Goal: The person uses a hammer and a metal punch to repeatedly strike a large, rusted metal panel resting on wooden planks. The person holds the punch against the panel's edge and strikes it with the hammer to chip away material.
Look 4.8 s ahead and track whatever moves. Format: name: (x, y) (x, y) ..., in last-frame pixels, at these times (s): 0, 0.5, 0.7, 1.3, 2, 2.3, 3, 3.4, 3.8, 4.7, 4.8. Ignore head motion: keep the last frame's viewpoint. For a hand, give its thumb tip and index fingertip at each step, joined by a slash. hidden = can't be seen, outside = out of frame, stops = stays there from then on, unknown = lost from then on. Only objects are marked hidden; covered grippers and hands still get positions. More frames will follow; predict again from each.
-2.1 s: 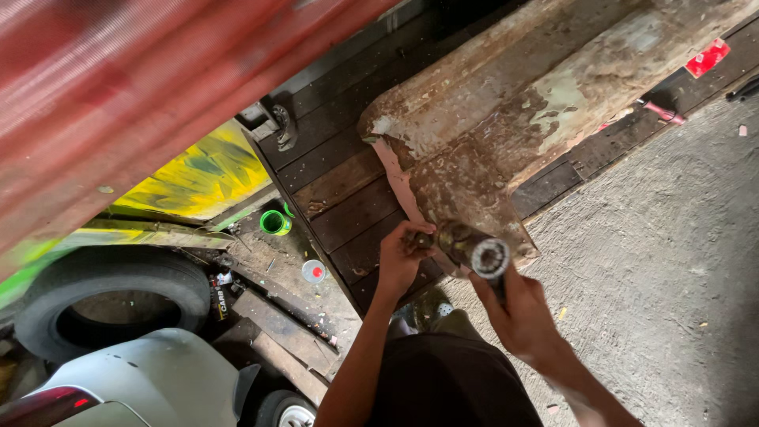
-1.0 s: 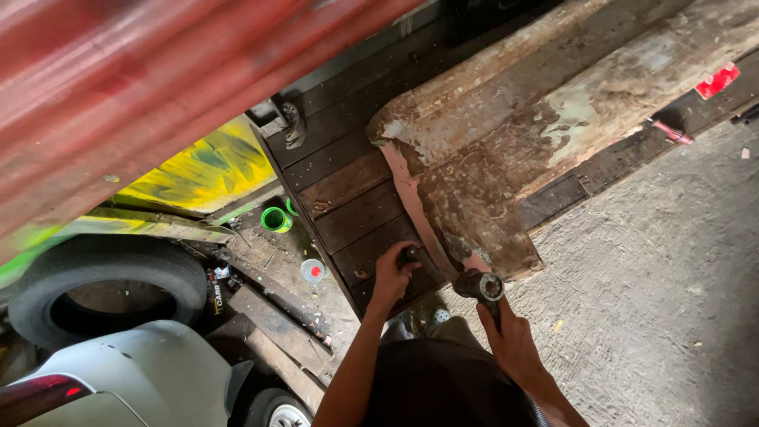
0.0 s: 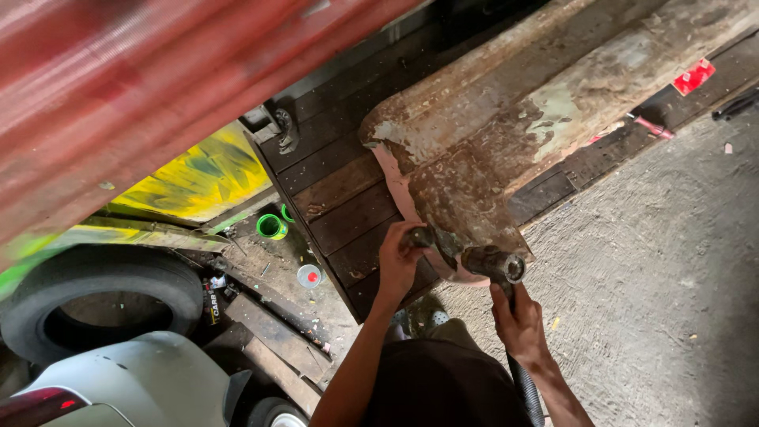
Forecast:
metal hammer with black handle: (498, 270) (498, 272) (498, 271) (491, 253) (491, 240) (480, 229) (476, 247) (486, 247) (484, 249) (464, 280) (468, 281)
dark metal punch: (421, 238) (405, 230) (399, 227) (400, 222) (403, 225) (404, 217) (392, 255) (400, 234) (409, 234) (390, 265) (393, 260)
left hand: (423, 243)/(425, 226) (414, 236)/(404, 219) (406, 233)/(397, 215) (399, 231)/(408, 211) (407, 232)/(407, 215) (407, 226)/(408, 207) (403, 261)/(401, 242) (414, 240)/(404, 224) (412, 241)/(416, 226) (396, 268)/(398, 251) (398, 263)/(398, 248)
right hand: (493, 289)/(484, 278) (495, 292)/(488, 278) (495, 297)/(488, 282) (488, 271)/(486, 272) (487, 259)/(484, 263) (474, 241)/(471, 242) (466, 262)/(475, 255) (482, 265)/(487, 260) (479, 266)/(485, 265) (457, 297)/(468, 281) (461, 295)/(471, 282)

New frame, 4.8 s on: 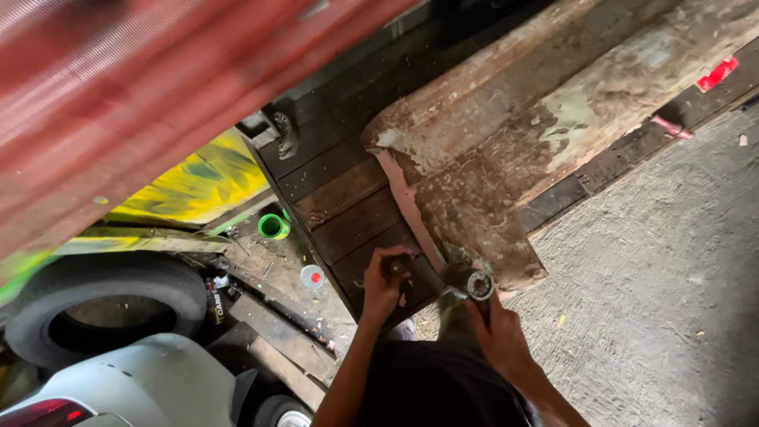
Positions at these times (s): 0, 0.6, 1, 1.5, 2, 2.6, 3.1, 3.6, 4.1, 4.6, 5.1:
metal hammer with black handle: (474, 288) (492, 285) (489, 283) (473, 288) (480, 281) (494, 284) (488, 250) (490, 276) (496, 276) (493, 271) (547, 308)
dark metal punch: (397, 267) (406, 247) (409, 244) (416, 241) (397, 259) (406, 232) (423, 233) (396, 270) (414, 242) (420, 245) (438, 247)
left hand: (402, 270)/(403, 255) (411, 255)/(409, 239) (413, 247)/(414, 235) (420, 245)/(432, 224) (408, 266)/(403, 248) (415, 243)/(407, 225) (437, 232)/(437, 215) (409, 276)/(399, 260) (424, 250)/(419, 233) (426, 253)/(424, 239) (441, 250)/(446, 235)
right hand: (468, 304)/(478, 290) (486, 302)/(490, 294) (484, 303)/(486, 298) (462, 305)/(468, 281) (476, 301)/(486, 290) (491, 303)/(491, 292) (477, 278)/(483, 277) (487, 295)/(491, 288) (492, 294)/(497, 297) (491, 291)/(495, 298) (520, 323)/(527, 298)

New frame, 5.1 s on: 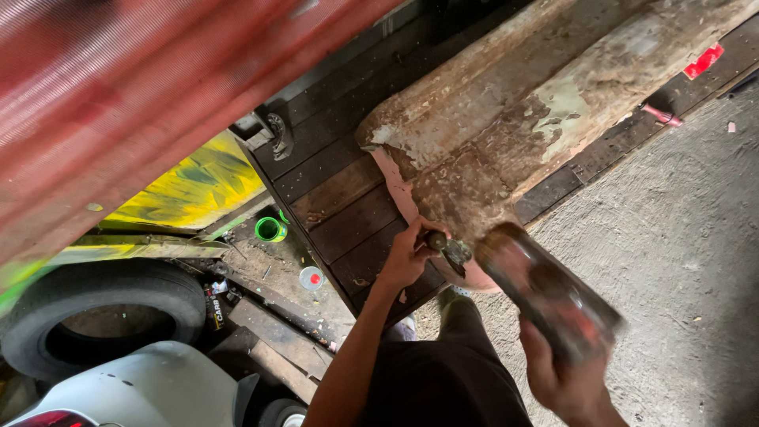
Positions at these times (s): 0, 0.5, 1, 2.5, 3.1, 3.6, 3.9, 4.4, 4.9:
metal hammer with black handle: (548, 297) (476, 290) (496, 273) (485, 284) (493, 285) (519, 309) (459, 282) (481, 293) (485, 291)
dark metal punch: (436, 242) (393, 279) (409, 237) (409, 245) (408, 247) (425, 240) (399, 259) (389, 240) (397, 223)
left hand: (440, 245)/(444, 230) (399, 286)/(397, 266) (416, 244)/(414, 229) (410, 251)/(413, 236) (410, 249)/(417, 239) (425, 241)/(433, 227) (405, 261)/(414, 243) (396, 249)/(384, 227) (399, 224)/(393, 211)
right hand: (521, 313)/(528, 288) (473, 309)/(485, 291) (494, 293)/(493, 285) (483, 304)/(491, 294) (489, 305)/(494, 300) (488, 311)/(492, 285) (449, 281)/(463, 261) (475, 314)/(487, 295) (482, 311)/(491, 296)

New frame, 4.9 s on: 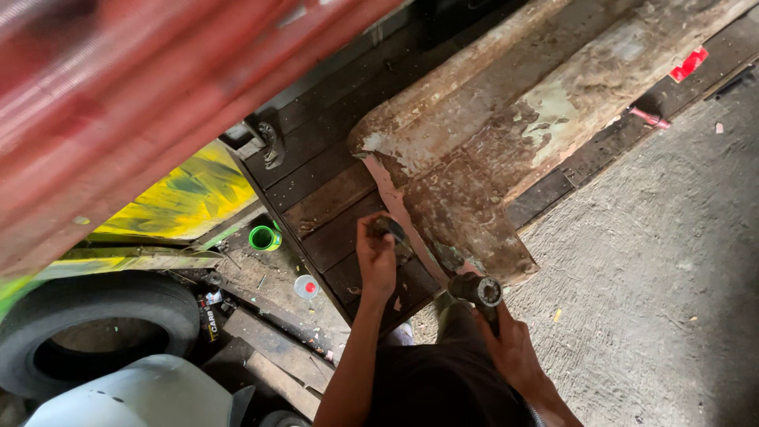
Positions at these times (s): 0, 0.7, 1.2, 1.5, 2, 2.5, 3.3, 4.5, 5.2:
metal hammer with black handle: (480, 297) (479, 287) (499, 297) (463, 281) (477, 291) (484, 288) (460, 259) (499, 290) (459, 259)
dark metal punch: (390, 230) (407, 238) (423, 241) (394, 270) (394, 241) (392, 238) (408, 232) (395, 237) (401, 239)
left hand: (392, 230)/(386, 218) (414, 246)/(414, 232) (430, 239)/(434, 226) (397, 270)/(406, 249) (406, 248)/(397, 232) (402, 243)/(397, 231) (417, 230)/(419, 214) (409, 244)/(401, 228) (418, 239)/(411, 220)
right hand: (478, 317)/(487, 301) (476, 311)/(481, 301) (483, 306)/(485, 284) (456, 298)/(470, 267) (474, 313)/(484, 297) (480, 312)/(487, 299) (465, 294)/(478, 257) (494, 312)/(504, 308) (461, 291)/(469, 264)

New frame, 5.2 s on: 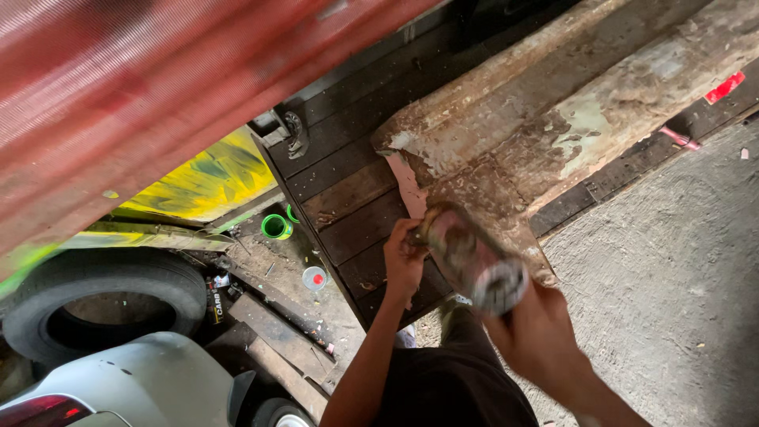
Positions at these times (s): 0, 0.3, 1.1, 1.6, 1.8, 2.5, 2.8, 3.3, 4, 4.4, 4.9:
metal hammer with black handle: (477, 263) (482, 267) (503, 301) (470, 294) (469, 310) (494, 299) (505, 294) (499, 286) (475, 277) (521, 284) (494, 284)
dark metal punch: (416, 238) (410, 267) (426, 249) (438, 252) (403, 280) (404, 253) (414, 246) (423, 252) (421, 267) (417, 257) (435, 260)
left hand: (433, 240)/(429, 221) (419, 259)/(421, 245) (431, 254)/(437, 241) (436, 261)/(447, 242) (410, 274)/(418, 255) (414, 261)/(409, 241) (431, 255)/(422, 238) (437, 253)/(432, 245) (440, 266)/(432, 246) (438, 260)/(425, 250) (444, 258)/(448, 246)
right hand: (477, 296)/(486, 269) (470, 273)/(484, 256) (498, 322)/(507, 315) (479, 317)/(484, 295) (464, 325)/(473, 308) (489, 317)/(496, 309) (499, 314)/(503, 307) (493, 306)/(495, 304) (475, 302)/(494, 268) (511, 308)/(525, 291) (489, 316)/(501, 293)

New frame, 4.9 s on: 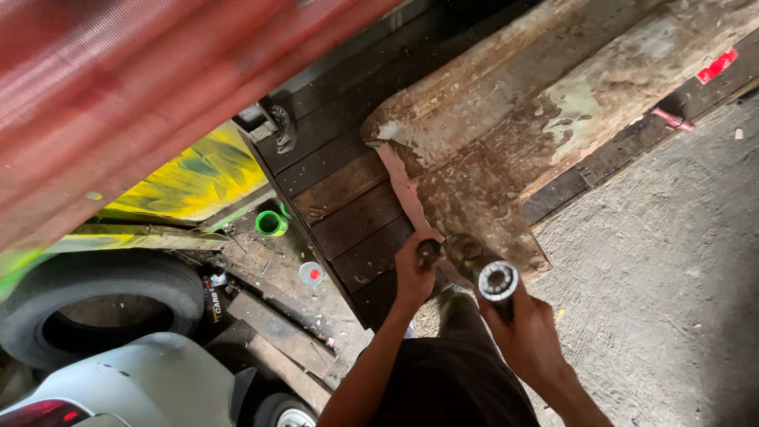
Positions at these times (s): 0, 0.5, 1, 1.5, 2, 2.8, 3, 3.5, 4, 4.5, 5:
metal hammer with black handle: (489, 273) (462, 294) (488, 301) (494, 290) (463, 330) (487, 299) (491, 291) (486, 316) (469, 301) (482, 303) (492, 286)
dark metal punch: (429, 251) (404, 269) (404, 252) (417, 253) (427, 255) (405, 243) (411, 248) (424, 249) (402, 265) (408, 245) (420, 239)
left hand: (438, 249)/(441, 237) (420, 257)/(420, 239) (423, 256)/(412, 243) (425, 260)/(430, 245) (441, 256)/(438, 242) (425, 249)/(412, 235) (428, 251)/(422, 238) (440, 253)/(436, 234) (418, 272)/(414, 253) (425, 250)/(419, 234) (436, 242)/(433, 227)
right hand: (484, 305)/(496, 282) (465, 310)/(481, 285) (484, 324)/(498, 308) (485, 311)/(498, 298) (464, 329)/(473, 293) (481, 322)/(498, 302) (486, 316)/(499, 300) (480, 328)/(492, 292) (472, 325)/(485, 309) (478, 329)/(492, 312) (492, 324)/(500, 295)

